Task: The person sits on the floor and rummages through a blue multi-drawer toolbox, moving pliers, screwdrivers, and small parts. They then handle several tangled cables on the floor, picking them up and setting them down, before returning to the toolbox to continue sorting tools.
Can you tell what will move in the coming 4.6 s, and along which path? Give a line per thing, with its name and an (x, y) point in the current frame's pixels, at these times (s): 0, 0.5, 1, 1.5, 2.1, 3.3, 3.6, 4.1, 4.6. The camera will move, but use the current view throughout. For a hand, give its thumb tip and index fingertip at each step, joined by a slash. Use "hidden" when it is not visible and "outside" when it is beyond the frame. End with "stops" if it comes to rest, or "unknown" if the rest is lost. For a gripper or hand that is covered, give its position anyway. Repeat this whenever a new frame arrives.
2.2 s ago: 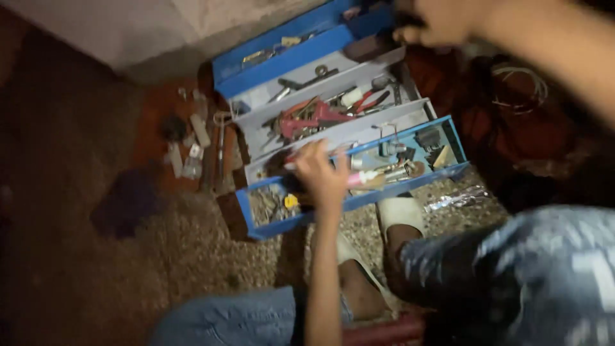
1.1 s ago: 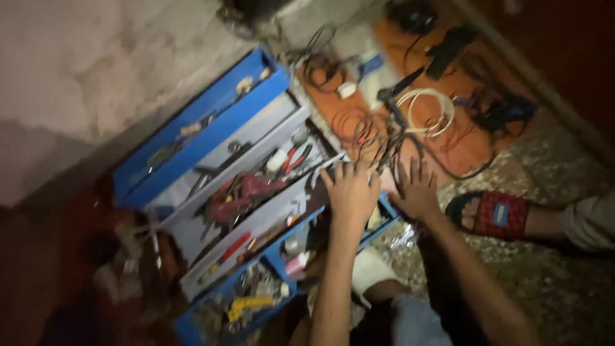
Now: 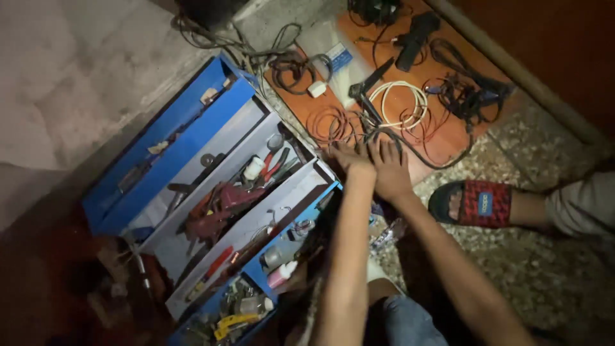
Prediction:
left hand: (369, 166)/(357, 138) (375, 158)/(364, 135) (381, 151)/(373, 135) (385, 153)/(377, 133) (406, 165)/(399, 137) (420, 202)/(411, 176) (425, 205)/(418, 178) (403, 193)/(393, 169) (400, 195)/(391, 171)
right hand: (365, 166)/(376, 134) (364, 172)/(371, 143) (363, 183)/(368, 151) (363, 185)/(369, 157) (370, 195)/(371, 163) (373, 193)/(371, 172) (375, 192)/(375, 171) (409, 157)/(428, 128) (405, 165)/(425, 135)

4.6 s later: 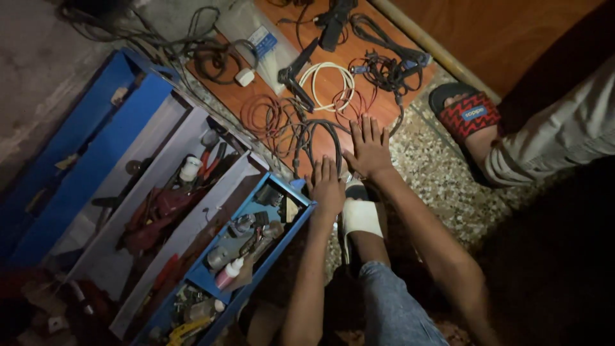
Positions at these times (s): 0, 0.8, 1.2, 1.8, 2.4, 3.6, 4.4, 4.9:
left hand: (343, 182)/(331, 159) (343, 182)/(329, 158) (344, 183)/(329, 159) (329, 132)/(343, 112) (234, 139)/(253, 101) (356, 175)/(338, 155) (346, 181)/(329, 160) (349, 186)/(330, 160)
right hand: (343, 151)/(355, 119) (342, 150)/(353, 120) (341, 151)/(351, 120) (344, 151)/(350, 121) (339, 153)/(350, 123) (338, 154)/(348, 123) (331, 157)/(342, 128) (332, 156)/(342, 127)

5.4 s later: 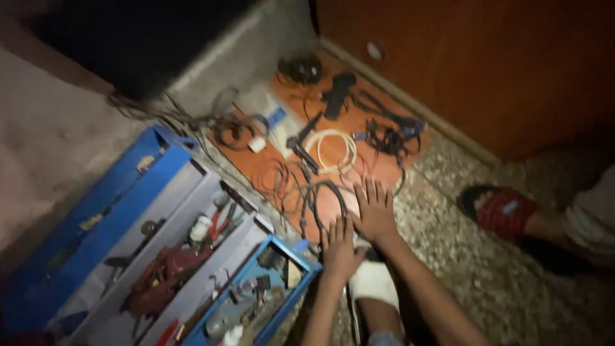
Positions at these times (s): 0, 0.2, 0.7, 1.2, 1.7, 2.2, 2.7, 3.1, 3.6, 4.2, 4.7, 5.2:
thin red and black wire: (357, 168) (357, 168) (360, 173) (347, 183) (325, 193) (326, 189) (320, 186) stops
tangled black power cord: (388, 138) (388, 138) (388, 138) (388, 138) (388, 138) (388, 138) (388, 138) (388, 138) (388, 138) (389, 156) (344, 167) (350, 162)
left hand: (366, 247)/(346, 215) (365, 247)/(346, 216) (364, 247)/(347, 215) (361, 238)/(347, 217) (367, 247)/(347, 218) (365, 245)/(350, 220) (361, 252)/(353, 228) (356, 251)/(347, 241) (354, 254)/(345, 241) (358, 257)/(346, 234) (353, 255)/(345, 242) (363, 254)/(347, 246)
right hand: (348, 213)/(358, 183) (348, 211)/(357, 182) (363, 211)/(364, 198) (335, 211)/(334, 207) (285, 235)/(286, 226) (308, 227)/(314, 199) (315, 213)/(313, 189) (317, 208)/(320, 194) (318, 213)/(321, 199) (367, 165)/(388, 149) (318, 200)/(334, 172) (344, 197)/(350, 170)

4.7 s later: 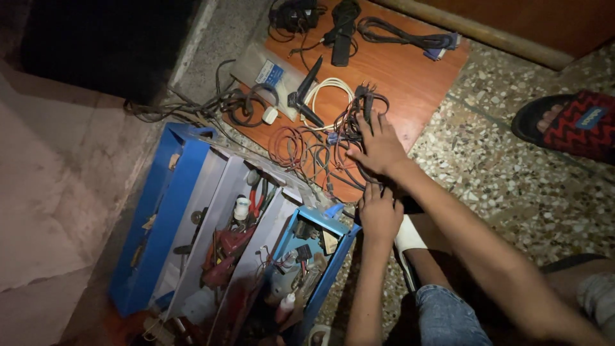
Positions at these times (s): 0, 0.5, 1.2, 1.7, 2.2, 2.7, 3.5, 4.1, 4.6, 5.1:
looped black cable with blue connectors: (346, 161) (346, 161) (346, 161) (350, 148) (352, 148) (351, 148) (353, 151) (349, 146) stops
tangled black power cord: (363, 113) (365, 108) (371, 84) stops
left hand: (397, 201)/(387, 188) (408, 199)/(390, 193) (415, 201)/(382, 178) (412, 204)/(393, 187) (413, 199)/(392, 182) (409, 198)/(391, 182) (395, 198)/(384, 183) (387, 194)/(365, 168) (382, 182)/(364, 168) (381, 177)/(365, 167)
right hand: (349, 151)/(361, 115) (375, 143)/(378, 110) (386, 173)/(383, 144) (368, 170)/(362, 153) (357, 211)/(327, 190) (362, 196)/(342, 168) (376, 156)/(376, 151) (366, 164)/(365, 140) (382, 174)/(389, 147) (379, 173)/(386, 149)

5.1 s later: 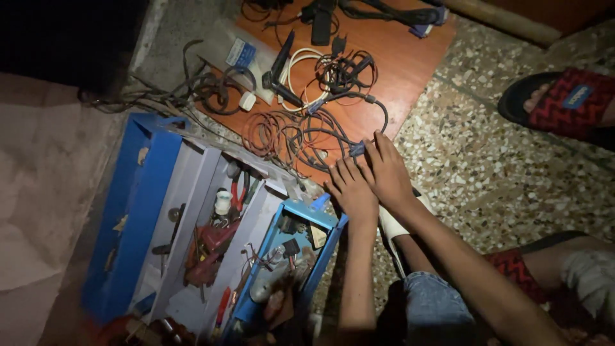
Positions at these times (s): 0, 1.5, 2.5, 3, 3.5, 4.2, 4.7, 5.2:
left hand: (363, 167)/(347, 157) (361, 162)/(357, 156) (363, 174)/(355, 162) (369, 171)/(354, 154) (368, 169)/(350, 151) (363, 168)/(347, 153) (365, 170)/(345, 152) (378, 166)/(352, 154)
right hand: (361, 163)/(369, 139) (377, 159)/(375, 150) (368, 159)/(369, 149) (367, 160)/(369, 148) (369, 164)/(369, 151) (368, 163)/(368, 151) (367, 167)/(368, 155) (368, 164)/(370, 149)

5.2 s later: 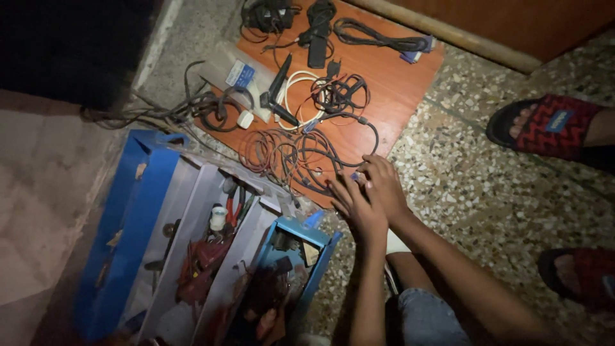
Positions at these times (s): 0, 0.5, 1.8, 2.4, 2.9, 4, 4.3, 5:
black V-shaped stand: (268, 100) (268, 100) (274, 91) (264, 92) (280, 83) (327, 144) (317, 153) (356, 152)
looped black cable with blue connectors: (327, 152) (363, 144) stops
left hand: (368, 182)/(342, 170) (304, 114)/(289, 114) (301, 108)/(299, 120) (294, 112)/(308, 115) (287, 126)/(305, 139) (337, 178)/(343, 171) (342, 186)/(337, 178) (335, 173)/(324, 167)
right hand: (359, 180)/(361, 165) (367, 181)/(364, 166) (374, 183)/(372, 165) (373, 179)/(371, 164) (374, 179)/(374, 163) (376, 172)/(374, 159) (366, 163)/(360, 155) (374, 164)/(365, 158)

